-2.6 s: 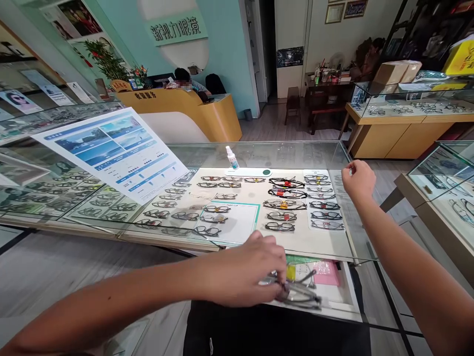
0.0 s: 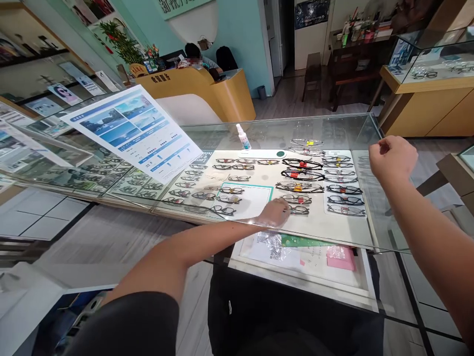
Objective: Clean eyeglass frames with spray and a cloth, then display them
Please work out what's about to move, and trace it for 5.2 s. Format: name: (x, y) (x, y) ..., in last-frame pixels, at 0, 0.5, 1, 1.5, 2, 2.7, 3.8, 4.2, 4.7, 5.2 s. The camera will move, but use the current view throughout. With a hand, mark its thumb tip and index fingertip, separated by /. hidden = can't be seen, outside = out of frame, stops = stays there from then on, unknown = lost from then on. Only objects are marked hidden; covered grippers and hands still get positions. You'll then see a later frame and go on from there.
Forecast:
dark red glasses with yellow tag: (267, 162) (267, 162) (267, 160) (269, 167) (286, 224) (329, 123) (308, 132) stops
left hand: (291, 211)/(289, 212) (272, 168)/(271, 161) (270, 168)/(270, 164) (275, 179)/(272, 168) (285, 238)/(291, 230) (331, 129)/(323, 136) (319, 307)/(295, 298) (298, 223)/(293, 226) (292, 209)/(294, 210) (297, 207)/(300, 203)

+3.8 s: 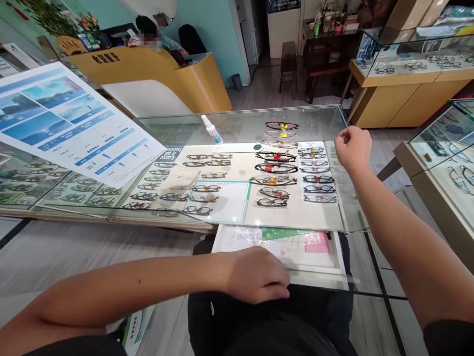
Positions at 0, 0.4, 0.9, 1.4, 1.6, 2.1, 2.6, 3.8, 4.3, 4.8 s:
white drawer with glass front: (285, 251) (285, 251) (285, 251) (285, 251) (285, 251) (285, 251) (285, 251) (277, 260) (270, 257) (267, 243)
left hand: (292, 298)/(269, 295) (276, 217)/(272, 221) (271, 204)/(272, 205) (275, 201)/(278, 197) (276, 200)/(278, 195) unknown
right hand: (340, 139)/(339, 141) (340, 141)/(340, 143) (341, 140)/(340, 142) (341, 139)/(340, 142) (341, 140)/(340, 142) (339, 139)/(339, 142) (340, 139)/(339, 141) (345, 144)/(342, 138) (254, 244)/(267, 225) (240, 253)/(259, 230)

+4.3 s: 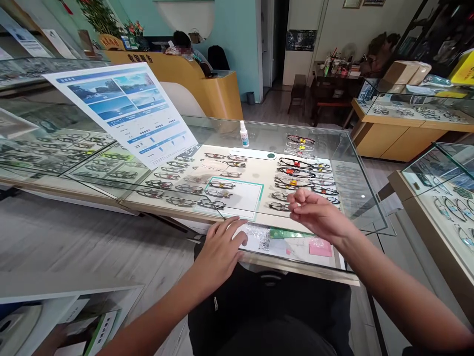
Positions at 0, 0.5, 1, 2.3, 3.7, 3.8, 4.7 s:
white drawer with glass front: (285, 247) (282, 235) (277, 231) (285, 221) stops
left hand: (238, 246)/(244, 248) (249, 228)/(250, 234) (262, 226)/(263, 221) (298, 150)/(296, 150) (294, 154)/(293, 156) stops
right hand: (296, 214)/(304, 203) (282, 222)/(292, 210) (280, 215)/(296, 214) (298, 150)/(307, 148) (293, 152)/(303, 153) stops

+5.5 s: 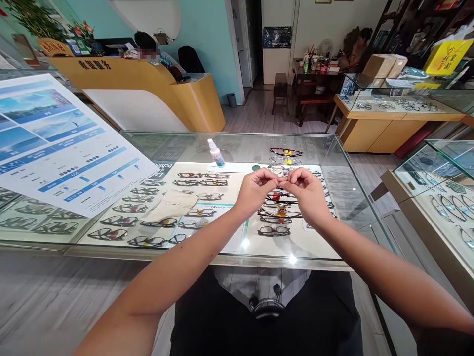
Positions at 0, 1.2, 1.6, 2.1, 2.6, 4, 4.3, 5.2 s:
thin-rimmed glasses with orange tag: (282, 213) (283, 213) (284, 214) (277, 168) (282, 168) (288, 158) (284, 155) (300, 156)
left hand: (282, 182)/(277, 183) (281, 212)/(280, 213) (281, 214)/(283, 217) (276, 175)/(269, 178) (279, 177)/(272, 175) (275, 172)/(272, 171) (267, 164)/(264, 164) (281, 176)/(276, 177)
right hand: (281, 184)/(294, 185) (302, 192)/(308, 177) (306, 192)/(309, 176) (291, 173)/(292, 174) (279, 177)/(281, 183) (289, 175)/(285, 161) (293, 170)/(291, 163) (273, 186)/(269, 175)

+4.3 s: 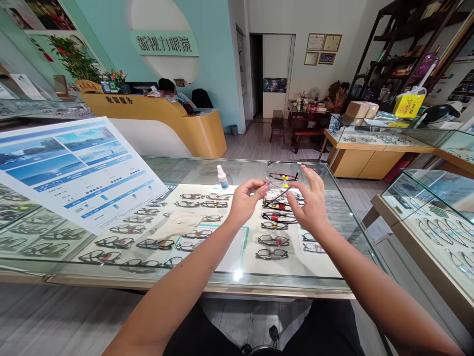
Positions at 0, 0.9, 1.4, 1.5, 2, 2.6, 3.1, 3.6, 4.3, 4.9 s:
thin-rimmed glasses with orange tag: (282, 180) (295, 181) (305, 177) (306, 176) (306, 176) (287, 187) (275, 194) (286, 184) (288, 183) (294, 178)
small white spray bottle: (223, 178) (223, 178) (223, 178) (223, 178) (223, 175) (244, 189) (259, 197) (263, 202) (242, 179) (225, 181)
left hand: (268, 187)/(265, 187) (279, 197)/(275, 198) (243, 175)/(222, 155) (233, 172)/(207, 156) (234, 177)/(229, 175) (239, 168)/(248, 200) (262, 183)/(260, 208) (272, 191)/(262, 215) (251, 175)/(249, 186) (233, 186)/(226, 181)
right hand: (290, 193)/(287, 187) (273, 206)/(270, 196) (284, 196)/(281, 188) (286, 194)/(283, 187) (286, 194)/(284, 187) (281, 203)/(273, 201) (273, 213)/(263, 214) (286, 196)/(275, 189) (289, 193)/(278, 188) (293, 190)/(284, 184)

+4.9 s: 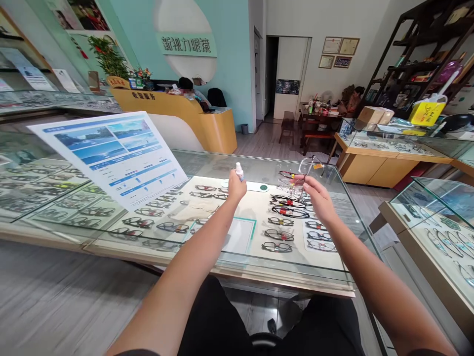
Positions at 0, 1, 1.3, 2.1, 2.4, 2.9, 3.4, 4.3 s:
thin-rimmed glasses with orange tag: (305, 174) (308, 177) (310, 176) (306, 178) (309, 175) (303, 176) (291, 182) (287, 188)
beige cleaning cloth: (193, 213) (190, 220) (194, 211) (261, 206) (268, 197) (275, 188) (276, 185) (274, 189)
left hand: (246, 179)/(240, 174) (207, 212)/(208, 213) (206, 193)/(209, 195) (273, 174)/(257, 187) unknown
right hand: (303, 184)/(295, 179) (305, 187)/(297, 182) (306, 186)/(297, 182) (305, 188)/(296, 185) (309, 184)/(299, 181) (306, 186)/(295, 185) (294, 196)/(284, 197) (289, 202)/(279, 202)

